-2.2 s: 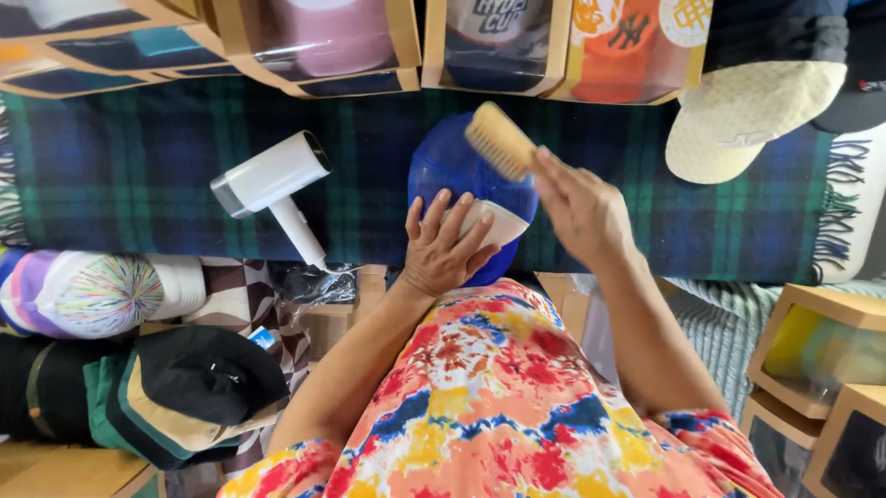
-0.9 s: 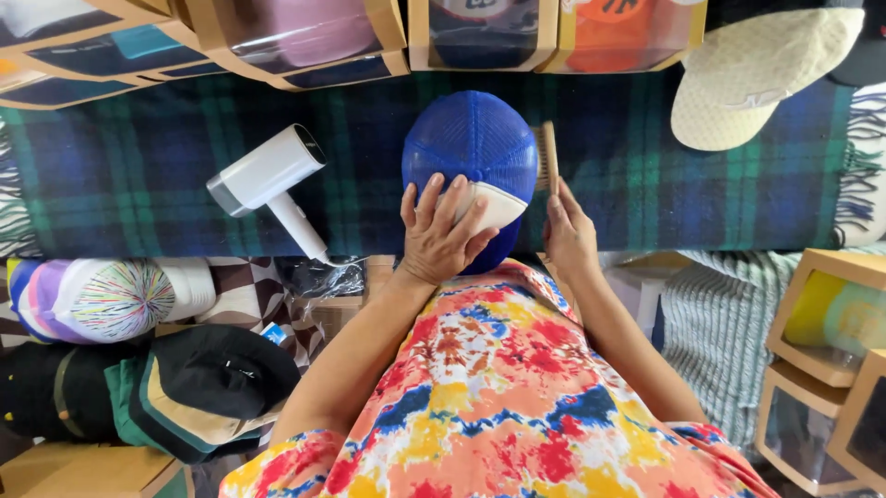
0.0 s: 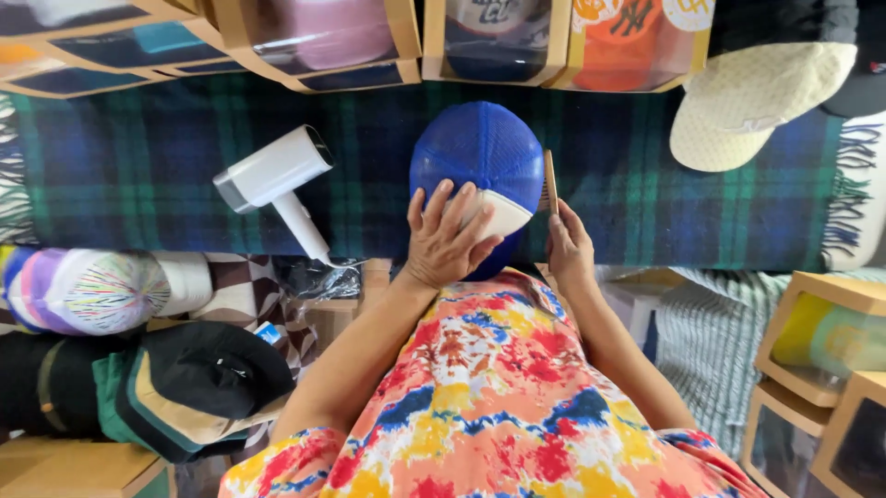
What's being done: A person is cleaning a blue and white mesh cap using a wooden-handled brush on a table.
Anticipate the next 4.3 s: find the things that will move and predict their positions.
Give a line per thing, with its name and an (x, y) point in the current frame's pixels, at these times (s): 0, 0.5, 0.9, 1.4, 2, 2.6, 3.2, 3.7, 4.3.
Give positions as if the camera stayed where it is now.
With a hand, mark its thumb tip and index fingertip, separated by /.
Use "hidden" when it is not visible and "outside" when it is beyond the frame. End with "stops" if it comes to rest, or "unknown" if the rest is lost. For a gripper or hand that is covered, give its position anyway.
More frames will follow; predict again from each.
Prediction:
wooden-handled brush: (550, 184) (516, 94) (498, 112) (422, 109) (397, 122) (433, 167) (446, 170) (476, 185) (441, 176)
left hand: (497, 241)/(494, 206) (500, 161)/(494, 130) (467, 138)/(447, 130) (404, 117)/(383, 125) (382, 151)/(368, 164) (419, 218)/(406, 223) (432, 215)/(417, 221) (449, 229)/(430, 211) (423, 221)/(412, 210)
right hand: (554, 215)/(556, 201) (469, 235)/(487, 198) (451, 237)/(455, 234) (453, 233)/(455, 230) (464, 234)/(465, 230) (482, 210)/(495, 179) stops

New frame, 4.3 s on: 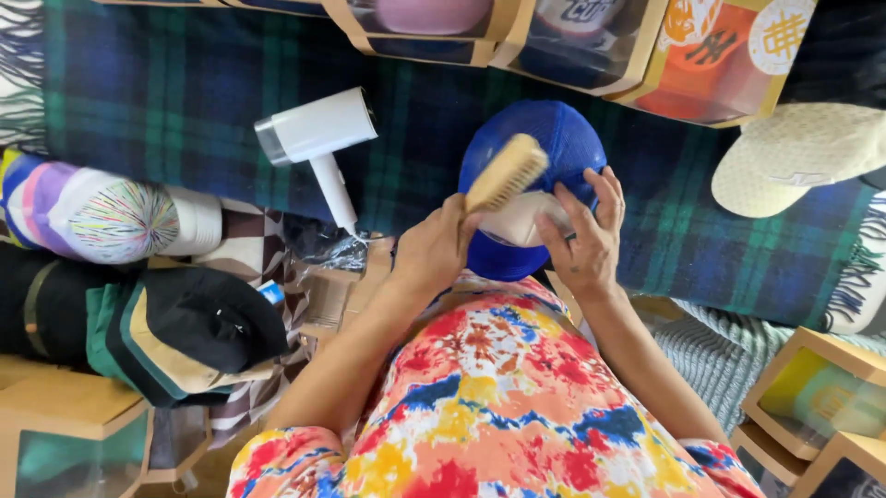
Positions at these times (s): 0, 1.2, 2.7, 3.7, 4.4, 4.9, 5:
wooden-handled brush: (504, 174) (447, 146) (579, 84) (565, 144) (609, 196) (589, 217) (491, 248)
left hand: (478, 216)/(464, 202) (433, 190)/(422, 186) (565, 238)/(573, 221) (563, 236)/(573, 217) (485, 239)/(445, 193) (464, 229)/(468, 227) (461, 229)/(465, 227)
right hand: (537, 215)/(558, 187) (536, 219)/(557, 189) (624, 96)/(622, 96) (614, 180)/(607, 158) (615, 242)/(618, 246) (594, 261)/(601, 265) (514, 287)/(524, 287)

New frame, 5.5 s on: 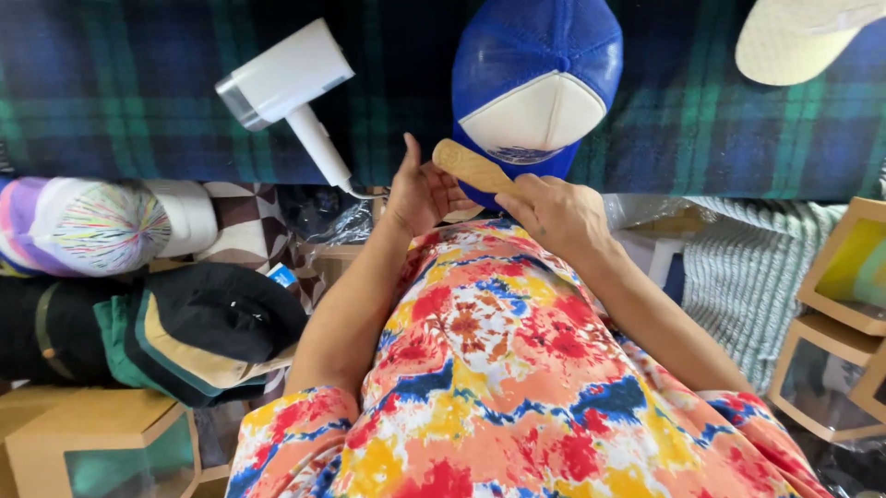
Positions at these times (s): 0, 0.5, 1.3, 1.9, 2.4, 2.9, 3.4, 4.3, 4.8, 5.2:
wooden-handled brush: (472, 167) (522, 198) (553, 196) (513, 185) (566, 162) (644, 55) (655, 89) (610, 4) outside outside
blue and white mesh cap: (534, 89) (534, 88) (535, 89) (539, 81) (528, 86) (525, 84) (524, 90) (567, 66) (561, 67) (561, 59)
left hand: (406, 136)/(466, 165) (462, 142)/(467, 154) (470, 150)/(472, 155) (471, 147)/(473, 163) (458, 152)/(464, 166) (455, 150)/(463, 163) (455, 153)/(460, 168) (555, 139)/(543, 111) (574, 143)/(575, 101) (569, 142)/(576, 102)
right hand: (506, 200)/(520, 192) (552, 224)/(566, 214) (586, 218)/(597, 214) (548, 194)/(555, 179) (596, 166)/(606, 151) (648, 107)/(657, 109) (650, 139)/(623, 151) (642, 67)/(654, 12) (661, 21)/outside (662, 2)/outside

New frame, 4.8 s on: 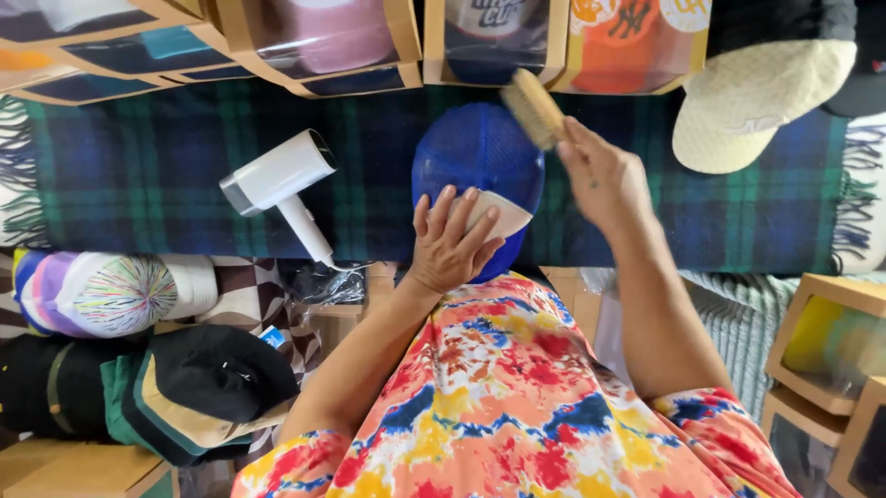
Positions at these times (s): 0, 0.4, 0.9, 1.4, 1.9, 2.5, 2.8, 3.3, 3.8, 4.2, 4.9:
wooden-handled brush: (536, 111) (525, 104) (530, 101) (511, 106) (526, 150) (562, 162) (556, 153) (542, 188) (520, 192) (475, 129) (418, 125)
left hand: (502, 240)/(498, 209) (499, 239)/(498, 210) (496, 239)/(499, 208) (497, 239)/(500, 210) (498, 240)/(499, 211) (497, 239)/(496, 210) (501, 239)/(499, 210) (503, 240)/(502, 208) (537, 241)/(513, 227) (452, 171)/(439, 129) (395, 130)/(392, 135)
right hand: (562, 149)/(567, 121) (557, 138)/(556, 111) (564, 132)/(559, 113) (542, 130)/(548, 132) (552, 198)/(556, 166) (572, 196)/(574, 184) (562, 191)/(564, 173) (554, 238)/(568, 206) (526, 235)/(531, 220) (465, 231)/(465, 214) (470, 218)/(473, 209)

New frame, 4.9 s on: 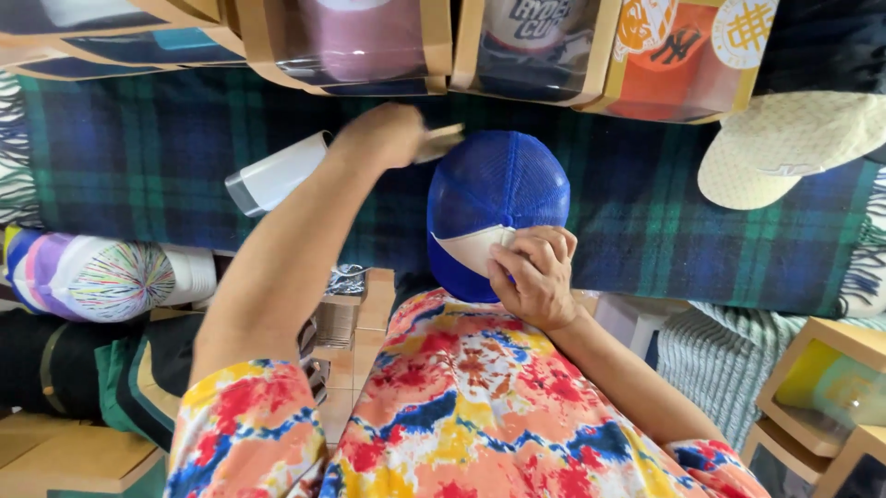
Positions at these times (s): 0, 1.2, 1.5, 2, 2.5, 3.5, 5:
wooden-handled brush: (438, 142) (405, 217) (463, 205) (481, 227) (420, 224) (384, 261) (509, 283)
blue and white mesh cap: (498, 210) (489, 222) (491, 220) (487, 221) (484, 224) (484, 226) (498, 199)
left hand: (413, 146)/(410, 150) (390, 236)/(387, 245) (444, 250)/(436, 220) (453, 271)/(444, 236) (412, 260)/(409, 249) (378, 292)/(375, 287) (435, 246)/(441, 250)
right hand: (488, 259)/(492, 251) (509, 239)/(536, 193) (527, 197)/(528, 165) (533, 196)/(530, 165) (531, 199)/(530, 166) (533, 202)/(539, 172) (538, 321)/(546, 305)

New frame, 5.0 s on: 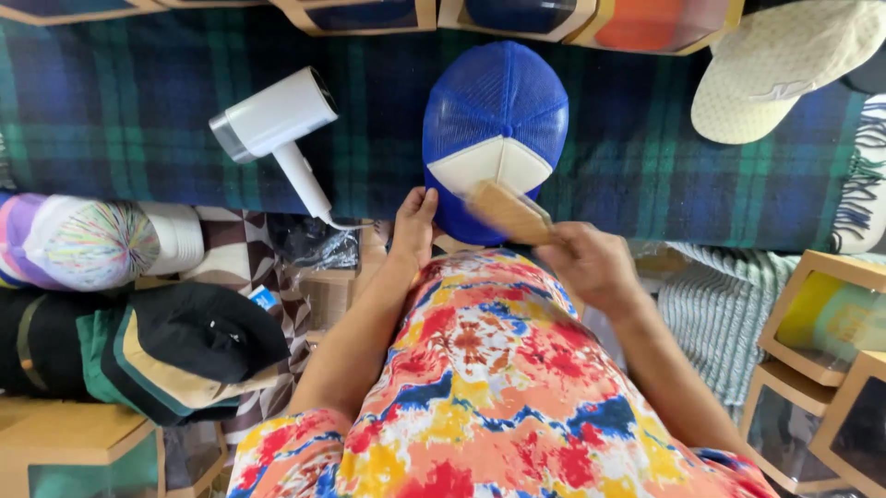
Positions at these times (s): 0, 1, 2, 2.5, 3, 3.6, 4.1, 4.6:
wooden-handled brush: (511, 213) (587, 164) (479, 235) (453, 237) (493, 238) (619, 158) (585, 118) (579, 114)
blue and white mesh cap: (494, 138) (496, 140) (496, 135) (496, 135) (496, 135) (490, 137) (493, 142) (500, 118)
left hand: (432, 192)/(439, 195) (435, 190)/(442, 197) (426, 194)/(433, 201) (428, 192)/(436, 198) (432, 187)/(439, 198) (429, 188)/(438, 198) (432, 192)/(440, 201) (514, 179)/(505, 134)
right hand: (542, 249)/(550, 232) (587, 205)/(591, 208) (511, 259)/(522, 244) (485, 253)/(493, 246) (523, 249)/(525, 240) (630, 193)/(636, 191) (599, 153)/(589, 166) (590, 188)/(584, 177)

